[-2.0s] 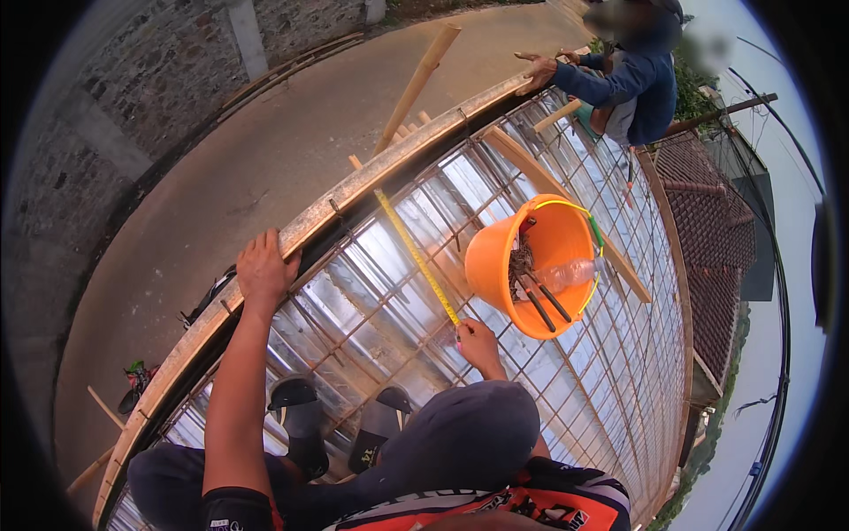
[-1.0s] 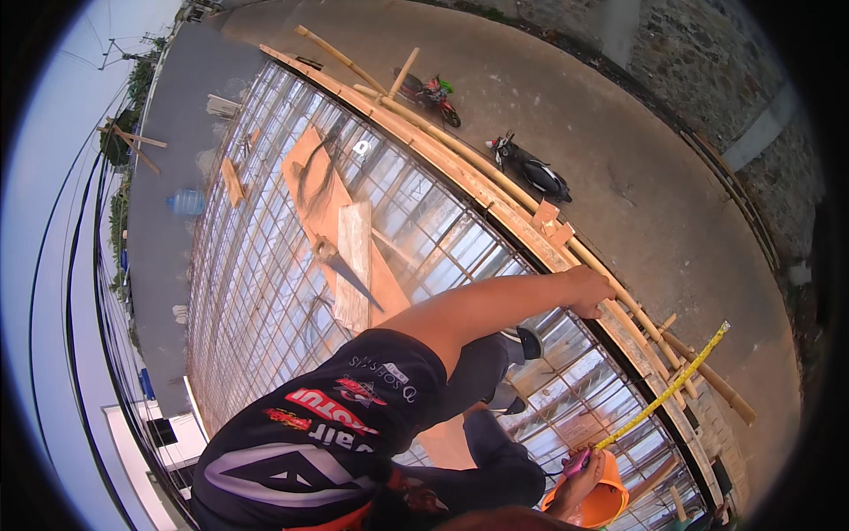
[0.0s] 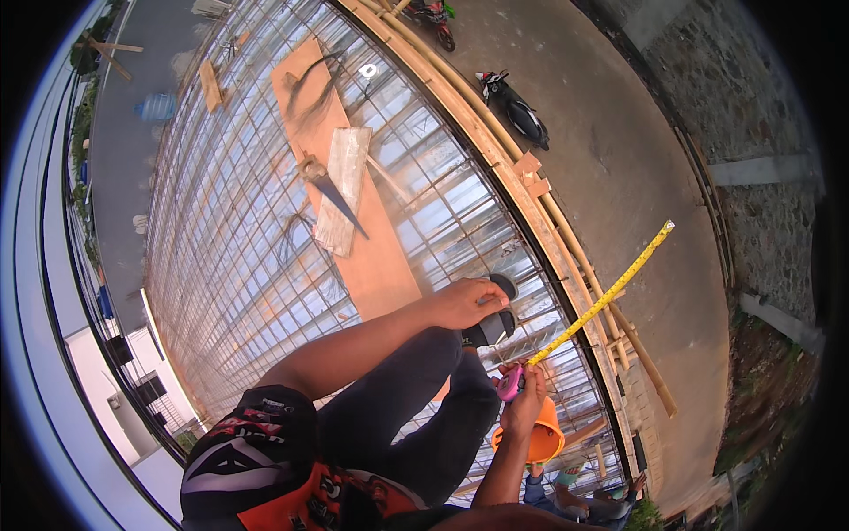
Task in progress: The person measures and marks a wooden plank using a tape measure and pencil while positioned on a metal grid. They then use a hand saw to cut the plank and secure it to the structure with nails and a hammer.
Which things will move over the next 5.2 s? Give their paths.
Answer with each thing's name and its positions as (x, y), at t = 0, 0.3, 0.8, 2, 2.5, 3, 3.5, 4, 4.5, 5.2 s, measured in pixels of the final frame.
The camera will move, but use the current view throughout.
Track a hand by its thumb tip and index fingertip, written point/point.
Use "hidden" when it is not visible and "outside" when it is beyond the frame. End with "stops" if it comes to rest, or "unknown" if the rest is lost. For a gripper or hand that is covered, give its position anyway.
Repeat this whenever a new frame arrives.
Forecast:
pink tape measure with yellow blade: (511, 384) (465, 358) (376, 227) (220, 118) (269, 84) (293, 69) (291, 70) stops
left hand: (504, 303)/(503, 300) (498, 323)/(496, 333) (379, 193)/(389, 210) (230, 100)/(229, 112) (281, 68)/(278, 79) (303, 57)/(300, 66) stops
right hand: (529, 366)/(521, 362) (485, 332)/(473, 329) (372, 208)/(390, 208) (331, 98)/(346, 103) (295, 98)/(306, 103) (285, 137)/(291, 141) stops

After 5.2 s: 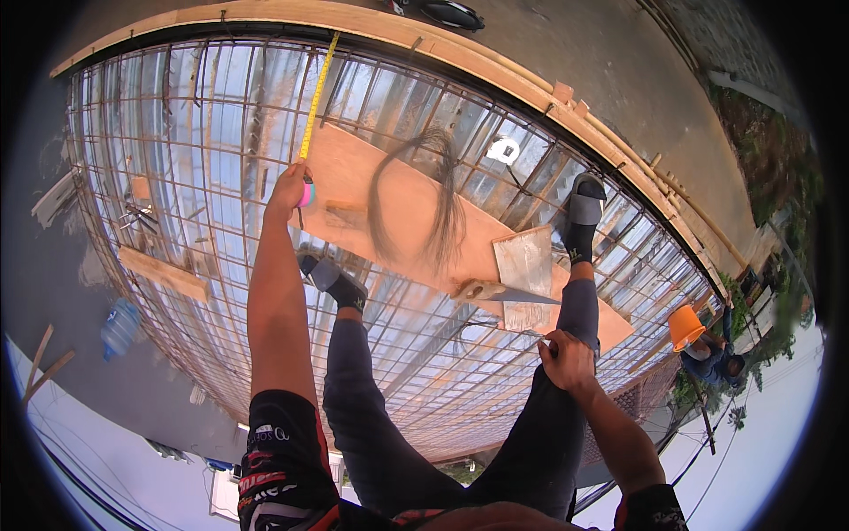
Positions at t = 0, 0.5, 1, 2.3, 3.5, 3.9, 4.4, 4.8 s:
pink tape measure with yellow blade: (305, 194) (334, 307) (380, 408) (408, 403) (415, 382) stops
left hand: (303, 159)/(310, 174) (333, 270)/(341, 286) (406, 408)/(372, 380) (414, 415)/(399, 388) (427, 393)/(405, 375) stops
right hand: (543, 346)/(550, 342) (543, 344)/(548, 342) (556, 369)/(567, 353) (555, 355)/(560, 343) stops

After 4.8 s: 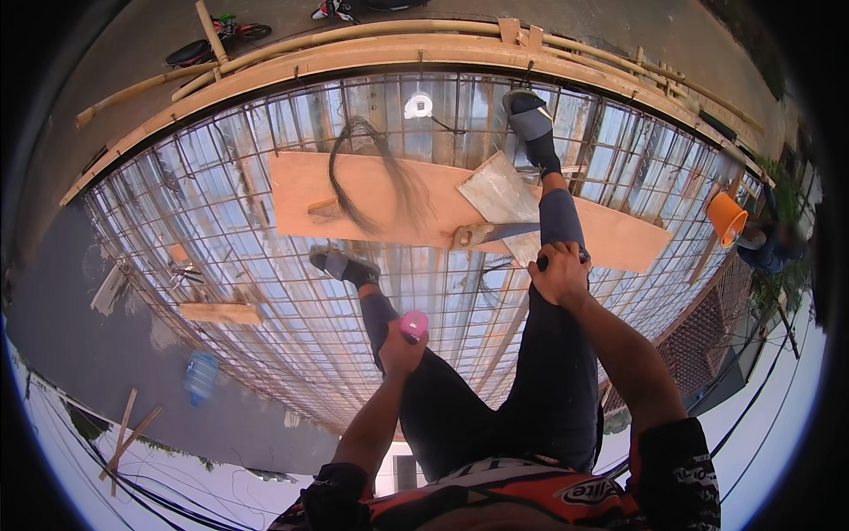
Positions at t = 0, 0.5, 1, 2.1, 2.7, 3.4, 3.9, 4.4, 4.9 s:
pink tape measure with yellow blade: (414, 325) (404, 321) (393, 312) (455, 254) (418, 153) (404, 76) (392, 199) (427, 194) (414, 213)
left hand: (426, 332)/(403, 321) (418, 329)/(393, 318) (408, 318)/(381, 304) (476, 268)/(459, 237) (434, 162)/(411, 140) (423, 82)/(397, 64) (407, 202)/(393, 189) (442, 199)/(428, 186) (430, 217)/(417, 206)
right hand: (534, 267)/(543, 258) (529, 250)/(539, 237) (535, 244)/(541, 232) (468, 250)/(459, 236) (545, 119)/(541, 123) (566, 81)/(559, 85) (568, 58)/(551, 55) (583, 63)/(556, 61) (591, 66)/(561, 57)

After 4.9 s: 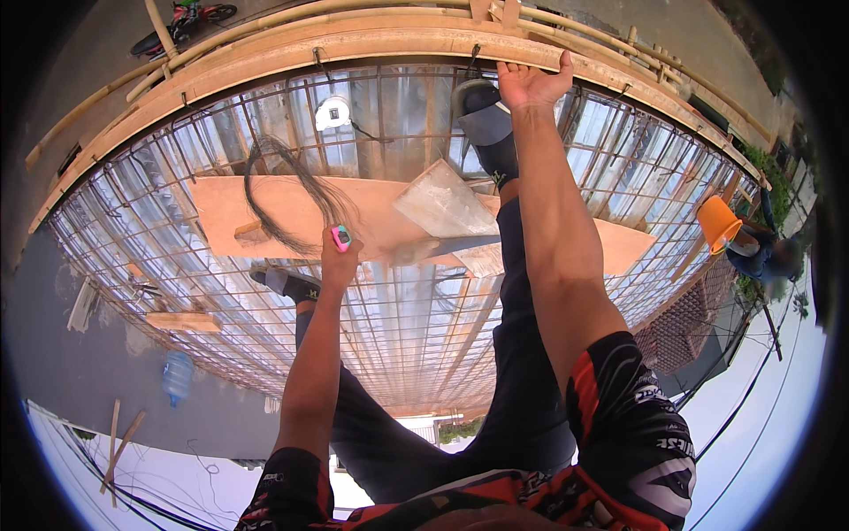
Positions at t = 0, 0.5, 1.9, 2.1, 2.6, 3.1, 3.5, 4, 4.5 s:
pink tape measure with yellow blade: (341, 238) (283, 158) (255, 20) (253, 20) (253, 25) (260, 21) (278, 211) (307, 379) (280, 371)
left hand: (359, 242)/(345, 227) (312, 148)/(275, 134) (285, 7)/(235, 11) (285, 6)/(234, 11) (284, 10)/(234, 14) (284, 12)/(238, 14) (302, 210)/(273, 187) (321, 380)/(296, 363) (295, 370)/(269, 353)
right hand: (569, 52)/(530, 37) (518, 39)/(529, 31) (526, 21)/(546, 14) (527, 21)/(544, 15) (525, 22)/(536, 17) (519, 34)/(532, 26) (475, 155)/(478, 124) (481, 354)/(497, 327) (473, 282)/(477, 233)

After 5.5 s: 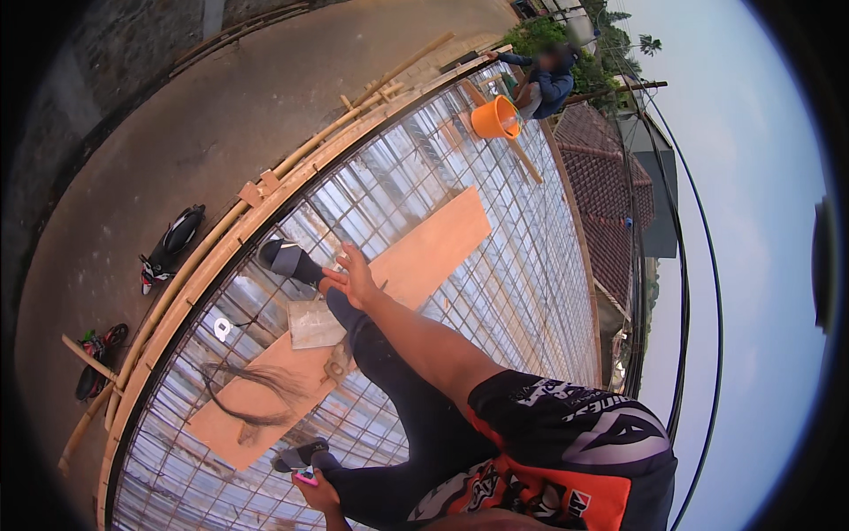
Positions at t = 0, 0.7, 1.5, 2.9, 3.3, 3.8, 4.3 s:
pink tape measure with yellow blade: (308, 478) (308, 376) (289, 276) (377, 233) (433, 228) (444, 217) (461, 204)
left hand: (320, 468)/(297, 469) (324, 383)/(293, 368) (266, 351)/(252, 340) (251, 280)/(243, 275) (268, 295)/(259, 293) (342, 210)/(330, 208) (397, 179)/(383, 178)
right hand: (351, 243)/(350, 245) (300, 387)/(293, 368) (275, 257)/(272, 269) (375, 214)/(365, 224) (424, 224)/(422, 228) (441, 216)/(439, 219) (454, 200)/(451, 202)

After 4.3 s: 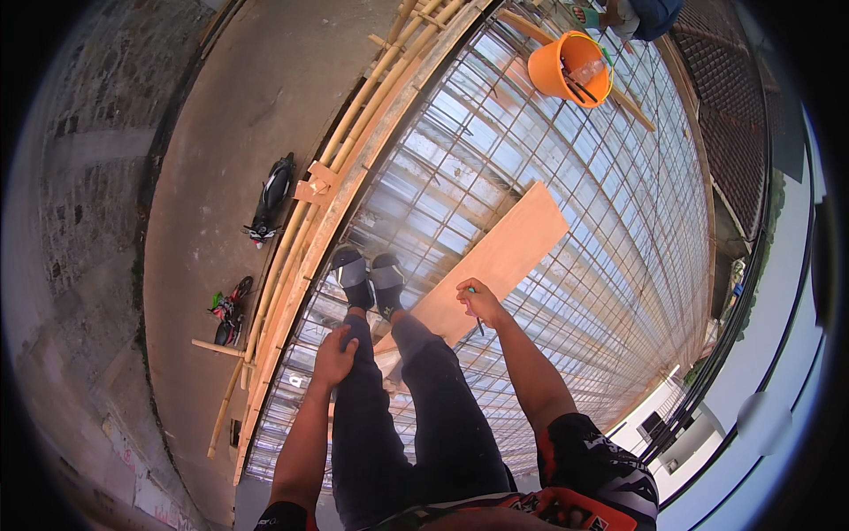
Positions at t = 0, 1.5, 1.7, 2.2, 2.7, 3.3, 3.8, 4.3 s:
pink tape measure with yellow blade: (470, 293) hidden hidden hidden hidden hidden (436, 150) (448, 131)
short whitish wooden plank: (386, 361) (386, 361) (386, 361) (394, 367) hidden hidden hidden (210, 221)
left hand: (355, 340)/(348, 326) (385, 229)/(367, 216) (346, 262)/(321, 248) (385, 343)/(389, 352) (355, 336)/(352, 345) (337, 346)/(330, 354) (323, 354)/(312, 361) (254, 335)/(240, 323)
right hand: (459, 294)/(457, 290) (417, 131)/(414, 124) (403, 129)/(398, 122) (387, 142)/(380, 136) (414, 157)/(404, 147) (418, 157)/(415, 151) (424, 156)/(426, 155) (431, 133)/(435, 123)

